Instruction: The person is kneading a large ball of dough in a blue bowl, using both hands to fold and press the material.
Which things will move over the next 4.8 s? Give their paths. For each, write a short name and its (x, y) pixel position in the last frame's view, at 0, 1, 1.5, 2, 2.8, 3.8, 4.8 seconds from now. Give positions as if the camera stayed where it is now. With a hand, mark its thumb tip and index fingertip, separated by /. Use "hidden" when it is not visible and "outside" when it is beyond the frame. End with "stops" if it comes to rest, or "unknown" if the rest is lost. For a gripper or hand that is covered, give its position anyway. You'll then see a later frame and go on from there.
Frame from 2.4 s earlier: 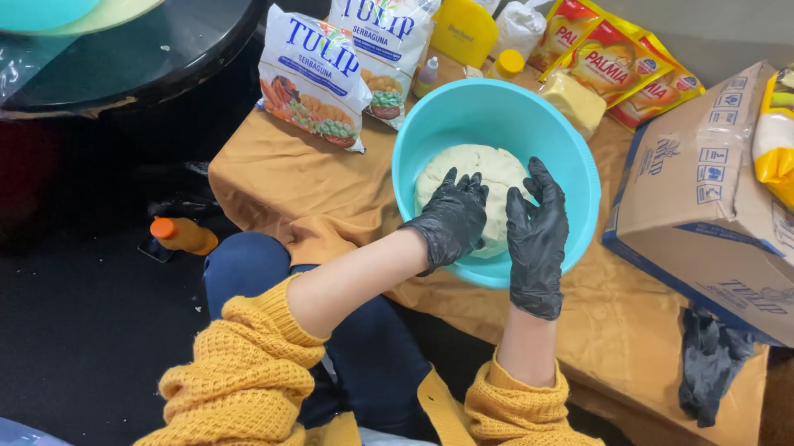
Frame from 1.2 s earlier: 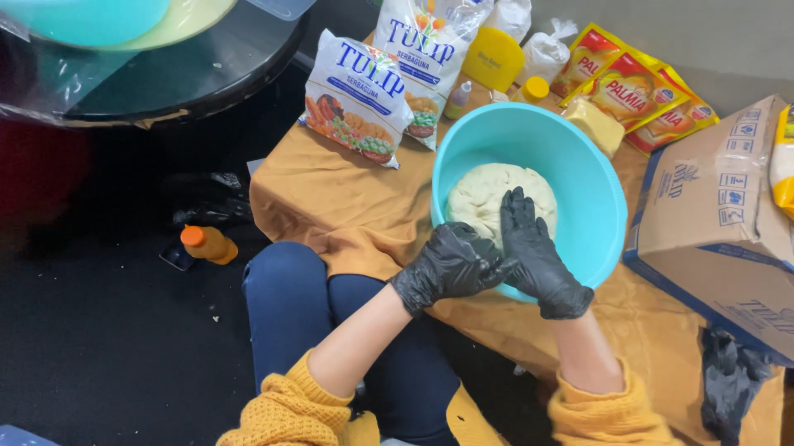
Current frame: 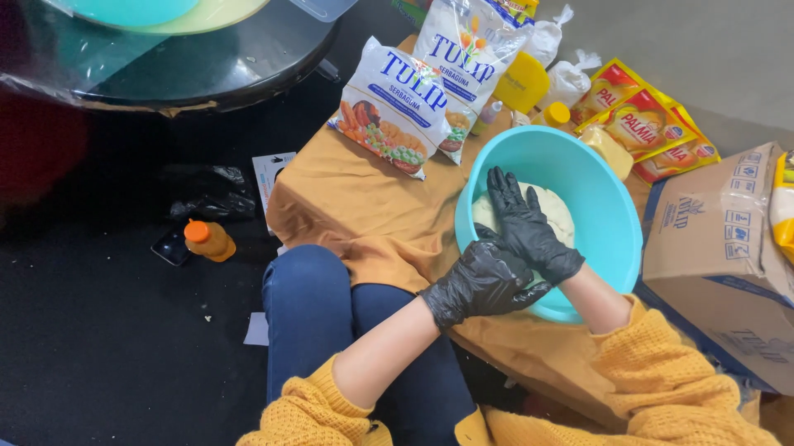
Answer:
ball of pale dough: (527, 225) (521, 237) (519, 237) (522, 230) (518, 236) (518, 245) (579, 198)
left hand: (542, 294)/(518, 285) outside (579, 429)/(584, 393) (552, 319)/(533, 306) stops
right hand: (476, 231)/(489, 182) (541, 183)/(532, 183) (498, 213)/(517, 172) (482, 248)/(468, 207) (493, 177)/(505, 188) (495, 260)/(492, 186) (601, 177)/(677, 179)

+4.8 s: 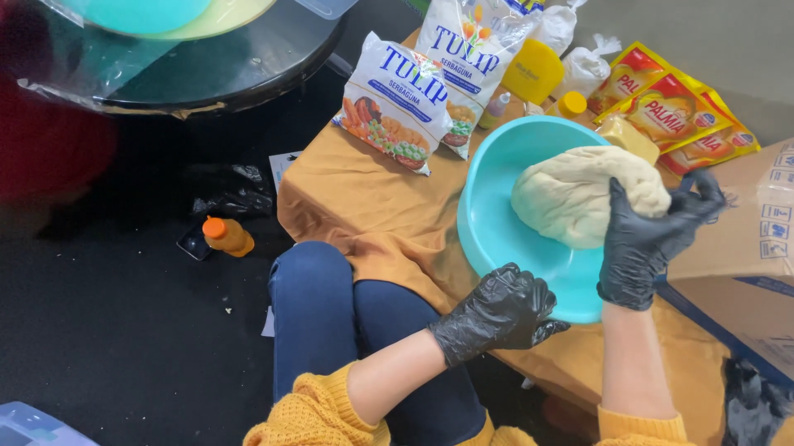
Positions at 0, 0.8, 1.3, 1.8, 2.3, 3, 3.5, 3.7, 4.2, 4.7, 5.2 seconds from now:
ball of pale dough: (588, 196) (550, 207) (538, 217) (537, 226) (529, 229) (538, 242) (555, 200) (546, 227) (539, 230) (546, 227) (537, 245)
right hand: (613, 173)/(695, 176) (533, 166)/(534, 151) (518, 201)/(521, 156) (534, 183)/(539, 154) (482, 211)/(497, 181) (525, 231)/(532, 188) (565, 205)/(592, 184) (533, 239)/(602, 175) (489, 230)/(495, 179) (551, 150)/(543, 162) (517, 269)/(519, 196)

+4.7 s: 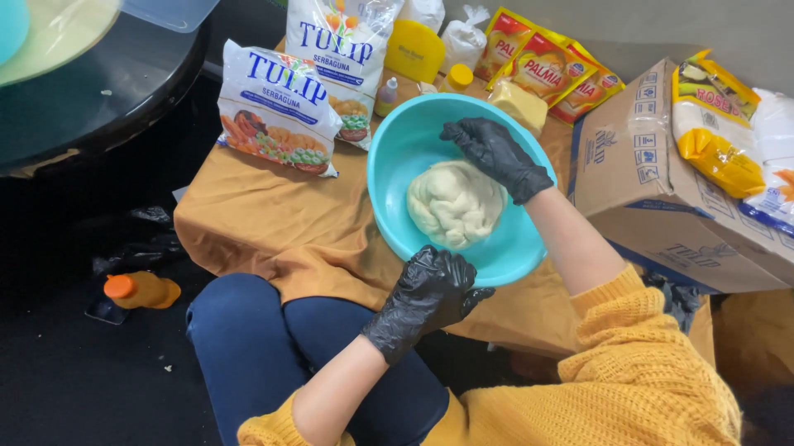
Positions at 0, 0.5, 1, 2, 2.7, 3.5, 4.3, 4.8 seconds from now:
ball of pale dough: (457, 202) (453, 220) (462, 217) (471, 172) (449, 206) (440, 204) (444, 210) (428, 208)
right hand: (440, 128)/(439, 140) (439, 249)/(428, 177) (426, 236)/(401, 183) (482, 157)/(511, 140) (459, 239)/(471, 152) (426, 186)/(429, 156) (486, 170)/(495, 159) (471, 188)/(454, 166)

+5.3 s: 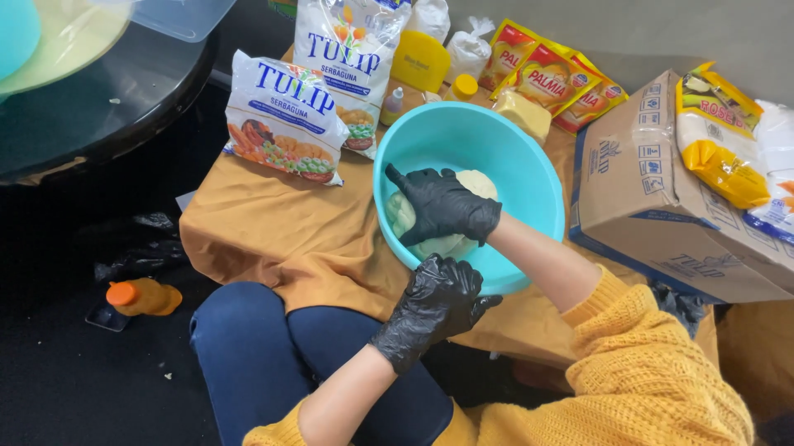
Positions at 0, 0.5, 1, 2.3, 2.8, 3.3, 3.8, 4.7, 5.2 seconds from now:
ball of pale dough: (442, 214) (473, 209) (451, 183) (431, 202) (444, 207) stops
right hand: (401, 244)/(387, 168) (461, 203)/(470, 163) (475, 181)/(480, 161) (427, 192)/(433, 171) (478, 212)/(471, 209) (450, 192)/(459, 173) (460, 205)/(462, 195) (482, 206)/(486, 203) (424, 223)/(421, 149)

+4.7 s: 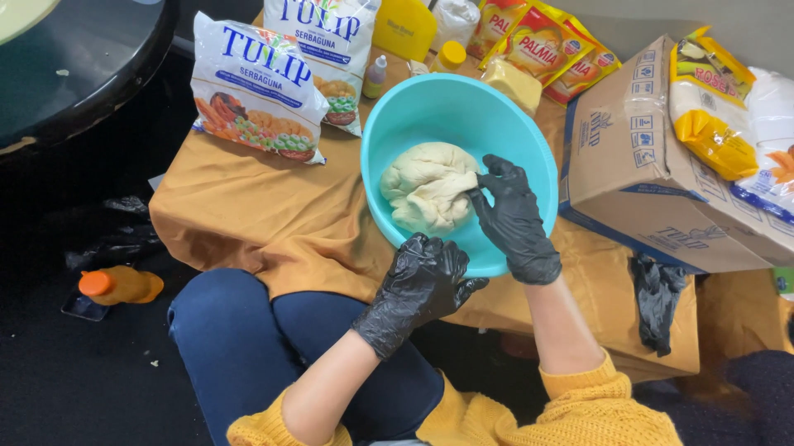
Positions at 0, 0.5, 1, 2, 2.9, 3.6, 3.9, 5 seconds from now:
ball of pale dough: (431, 187) (428, 187) (427, 182) (448, 162) (439, 176) (477, 175) (449, 171) (427, 182)
right hand: (471, 184)/(476, 181) (412, 203)/(407, 125) (376, 195)/(383, 144) (465, 159)/(487, 135) (407, 213)/(398, 126) (480, 164)/(501, 127) (464, 174)/(483, 142) (400, 231)/(382, 154)

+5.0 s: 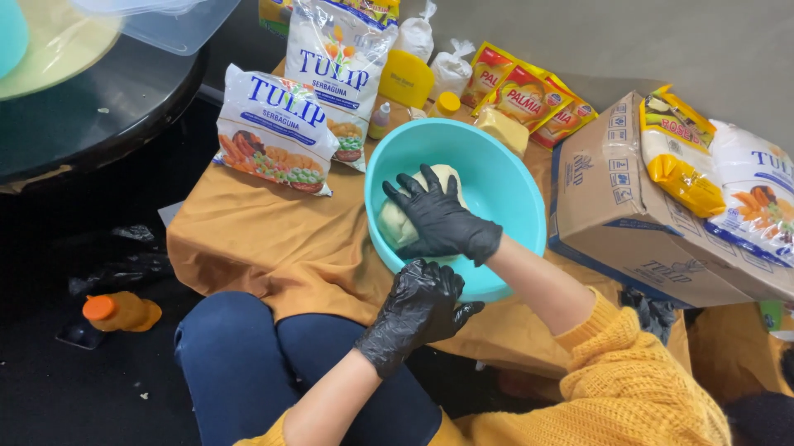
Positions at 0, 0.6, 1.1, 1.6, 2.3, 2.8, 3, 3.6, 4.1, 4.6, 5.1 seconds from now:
ball of pale dough: (423, 211) (421, 220) (455, 191) (443, 211) (429, 210) (430, 224) stops
right hand: (398, 256)/(382, 185) (408, 262)/(404, 202) (474, 179)/(481, 157) (462, 261)/(436, 244) (400, 229)/(397, 168) (404, 265)/(397, 191) (397, 251)/(387, 175) (400, 233)/(393, 203) (401, 227)/(395, 203) (384, 233)/(384, 199) (380, 227)/(375, 181)

